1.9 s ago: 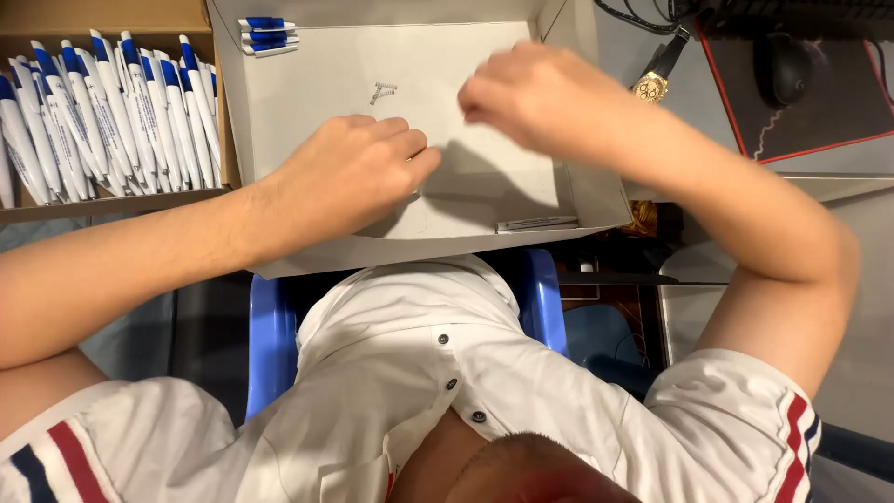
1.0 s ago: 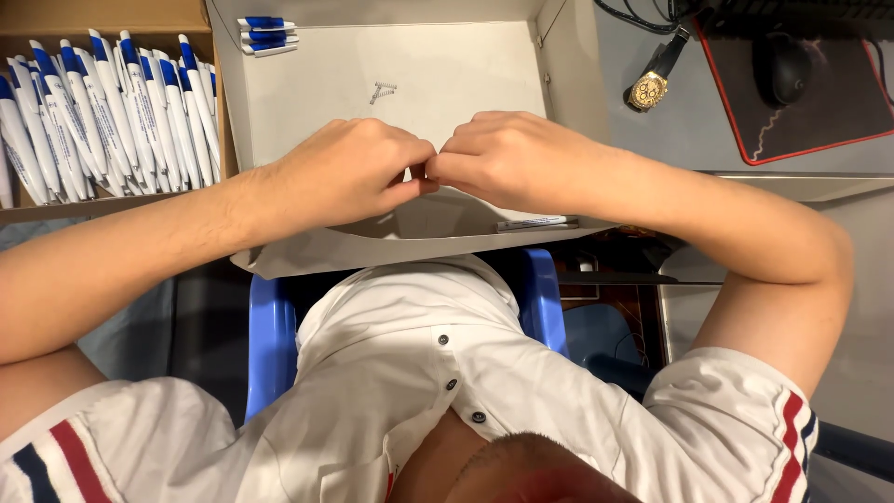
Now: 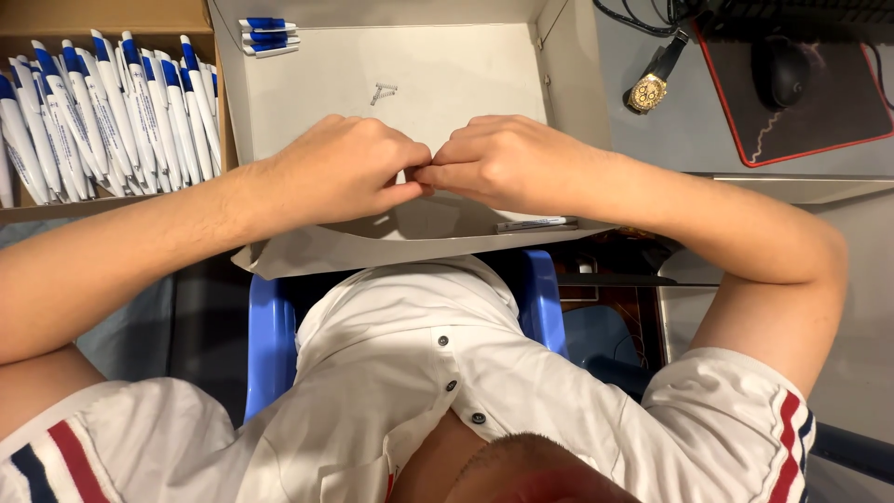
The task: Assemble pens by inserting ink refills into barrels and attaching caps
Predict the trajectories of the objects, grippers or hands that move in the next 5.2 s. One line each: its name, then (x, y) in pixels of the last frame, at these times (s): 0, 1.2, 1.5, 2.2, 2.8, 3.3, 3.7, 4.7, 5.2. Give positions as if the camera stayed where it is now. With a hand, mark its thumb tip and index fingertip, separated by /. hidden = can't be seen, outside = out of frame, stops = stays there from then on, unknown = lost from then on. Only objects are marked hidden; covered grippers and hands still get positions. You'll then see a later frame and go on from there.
white printed pen barrel: hidden hidden (429, 172) (492, 120) (494, 105) (483, 131) (478, 149) (479, 151) (483, 164)
left hand: (411, 183)/(406, 188) (246, 59)/(254, 76) (251, 52)/(253, 68) (348, 150)/(292, 152) (348, 142)/(302, 143) (301, 222)/(283, 210) (298, 218)/(290, 220) (290, 210)/(282, 224) unknown
right hand: (434, 178)/(430, 184) (426, 192)/(402, 182) (430, 172)/(412, 159) (504, 97)/(492, 92) (506, 79)/(496, 77) (492, 115)/(477, 112) (484, 129)/(468, 124) (487, 132)/(472, 130) (488, 140)/(471, 137)

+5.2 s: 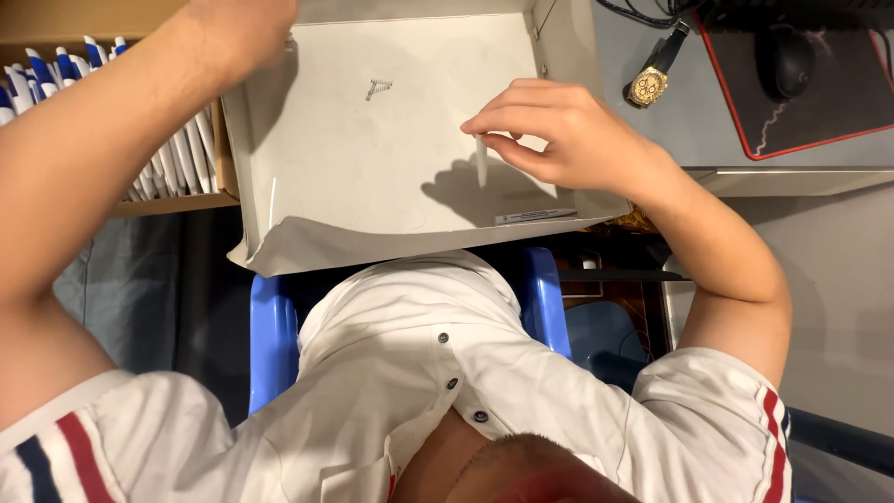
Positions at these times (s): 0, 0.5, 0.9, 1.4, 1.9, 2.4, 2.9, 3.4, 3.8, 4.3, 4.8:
white printed pen barrel: (481, 161) (490, 165) (500, 162) (501, 115) (496, 161) (497, 148) (488, 165) (479, 165) (475, 168) (471, 172) (474, 189)
blue pen cap with white clip: (274, 56) (281, 64) (286, 69) (364, 78) (414, 154) (416, 151) (424, 163) (423, 166) (426, 172) (425, 174) (431, 190)
right hand: (485, 136)/(468, 133) (486, 142)/(465, 138) (485, 140)/(465, 140) (511, 108)/(467, 113) (466, 163)/(446, 148) (461, 152)/(455, 155) (449, 171)/(442, 168) (444, 181)/(441, 165) (438, 186)/(460, 149) (439, 190)/(470, 158) (432, 209)/(472, 166)

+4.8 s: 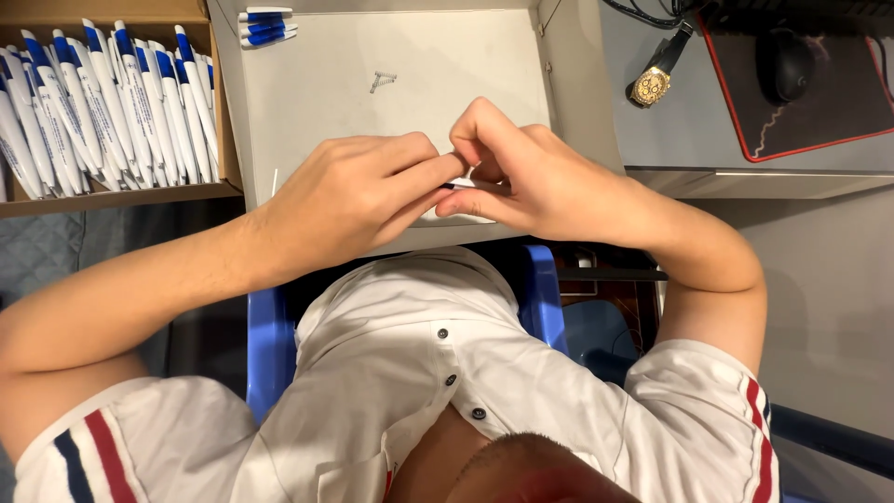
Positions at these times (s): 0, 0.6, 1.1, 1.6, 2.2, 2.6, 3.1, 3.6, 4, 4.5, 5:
white printed pen barrel: (482, 186) (460, 169) (475, 158) (485, 154) (474, 155) (477, 159) (478, 166) stops
blue pen cap with white clip: (446, 186) (378, 174) (380, 169) (390, 166) (385, 165) (394, 168) (395, 173) (393, 174) (381, 168) stops
left hand: (451, 187)/(453, 173) (390, 184)/(391, 153) (383, 171)/(389, 141) (400, 168)/(404, 147) (396, 166)/(405, 149) (400, 171)/(409, 158) (405, 173)/(413, 162) (404, 175)/(409, 165) (396, 170)/(402, 158) (404, 176)/(404, 158) (404, 177)/(407, 159)
right hand: (438, 206)/(480, 163) (523, 160)/(510, 158) (544, 149)/(530, 143) (561, 138)/(543, 141) (544, 141)/(535, 138) (551, 140)/(532, 156) (556, 143)/(547, 195) (565, 152)/(531, 178) (510, 167)/(524, 148) (519, 158)/(518, 153) (522, 157)/(514, 156)

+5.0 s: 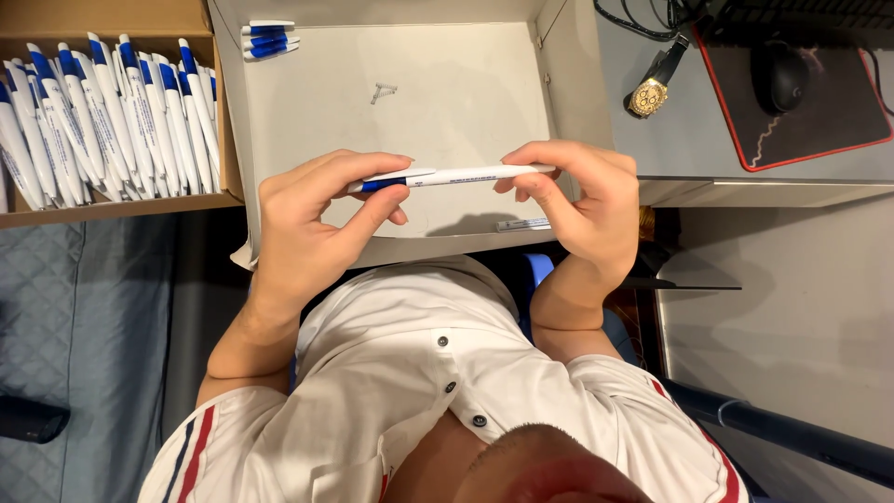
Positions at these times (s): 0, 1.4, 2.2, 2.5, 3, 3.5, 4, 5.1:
white printed pen barrel: (478, 175) (477, 184) (480, 178) (479, 179) (480, 182) (478, 189) (481, 199) (483, 178)
blue pen cap with white clip: (383, 182) (389, 187) (385, 189) (384, 190) (388, 190) (391, 193) (401, 203) (406, 191)
left hand: (404, 186)/(406, 168) (408, 192)/(414, 176) (406, 190)/(412, 192) (408, 191)/(414, 190) (411, 195)/(416, 179) (418, 205)/(420, 186) (420, 210)/(428, 199) (396, 185)/(409, 170)
right hand: (520, 166)/(513, 165) (528, 180)/(515, 158) (511, 170)/(512, 163) (510, 175)/(509, 165) (515, 174)/(511, 183) (525, 176)/(518, 203) (535, 185)/(548, 235) (518, 172)/(521, 157)

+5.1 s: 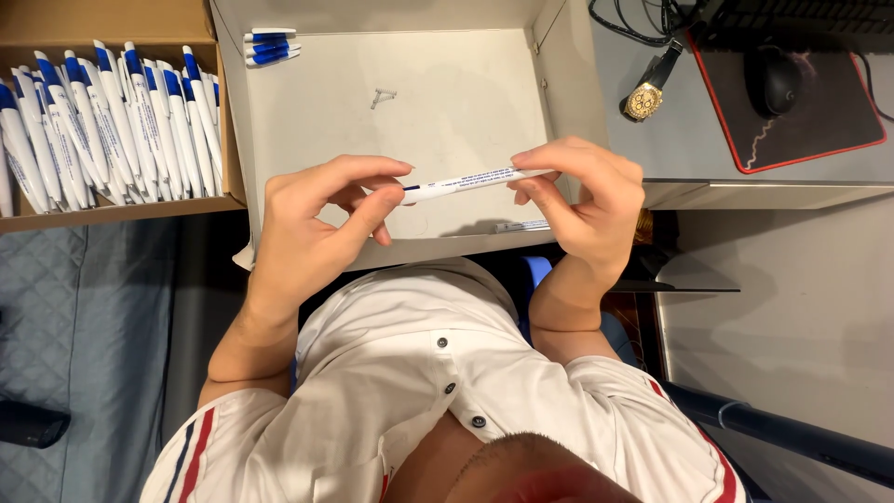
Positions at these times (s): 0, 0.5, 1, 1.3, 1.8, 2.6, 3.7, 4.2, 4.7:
white printed pen barrel: (481, 180) (481, 178) (480, 178) (479, 183) (478, 186) (457, 171) (319, 174) hidden hidden
blue pen cap with white clip: (405, 193) (397, 189) (392, 186) (391, 188) (391, 190) (368, 149) (215, 163) hidden hidden
left hand: (395, 187)/(408, 173) (397, 190)/(399, 164) (402, 191)/(405, 171) (404, 193)/(407, 174) (406, 195)/(409, 179) (366, 154)/(349, 120) (219, 154)/(201, 135) unknown
right hand: (516, 174)/(518, 159) (515, 169)/(513, 164) (507, 174)/(504, 168) (506, 179)/(501, 177) (517, 180)/(507, 191) (499, 183)/(478, 168) (499, 177)/(482, 186) (493, 178)/(477, 186) (499, 175)/(476, 179)

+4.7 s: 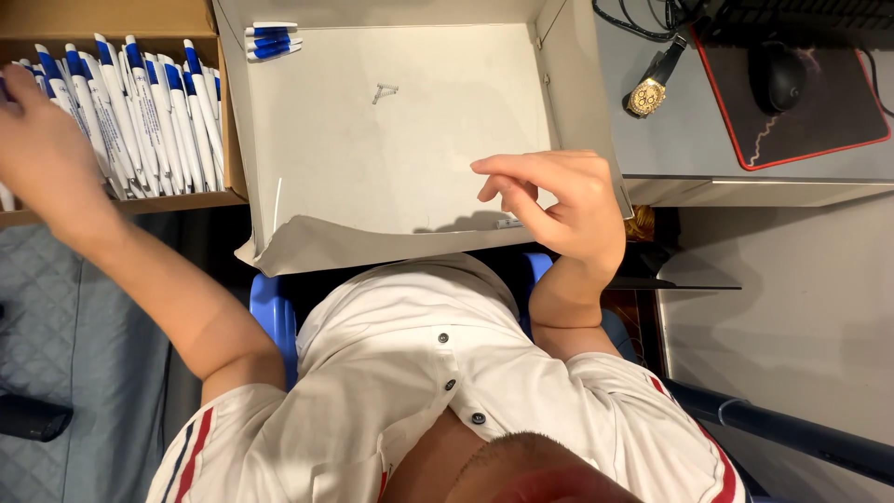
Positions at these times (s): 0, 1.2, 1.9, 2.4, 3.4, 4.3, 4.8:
white printed pen barrel: (510, 222) (510, 222) (510, 222) (510, 222) (530, 214) (528, 204) (528, 204)
left hand: (9, 73)/(40, 106) (92, 72)/(46, 47) (240, 79)/(245, 76) (362, 172)/(359, 176) (332, 233)/(330, 237) (332, 227)/(337, 235) (349, 231)/(349, 231)
right hand: (502, 171)/(479, 174) (496, 182)/(491, 201) (525, 181)/(523, 190) (531, 191)/(524, 188) (531, 222)/(531, 211) (529, 210)/(530, 206) (528, 208)/(528, 206)

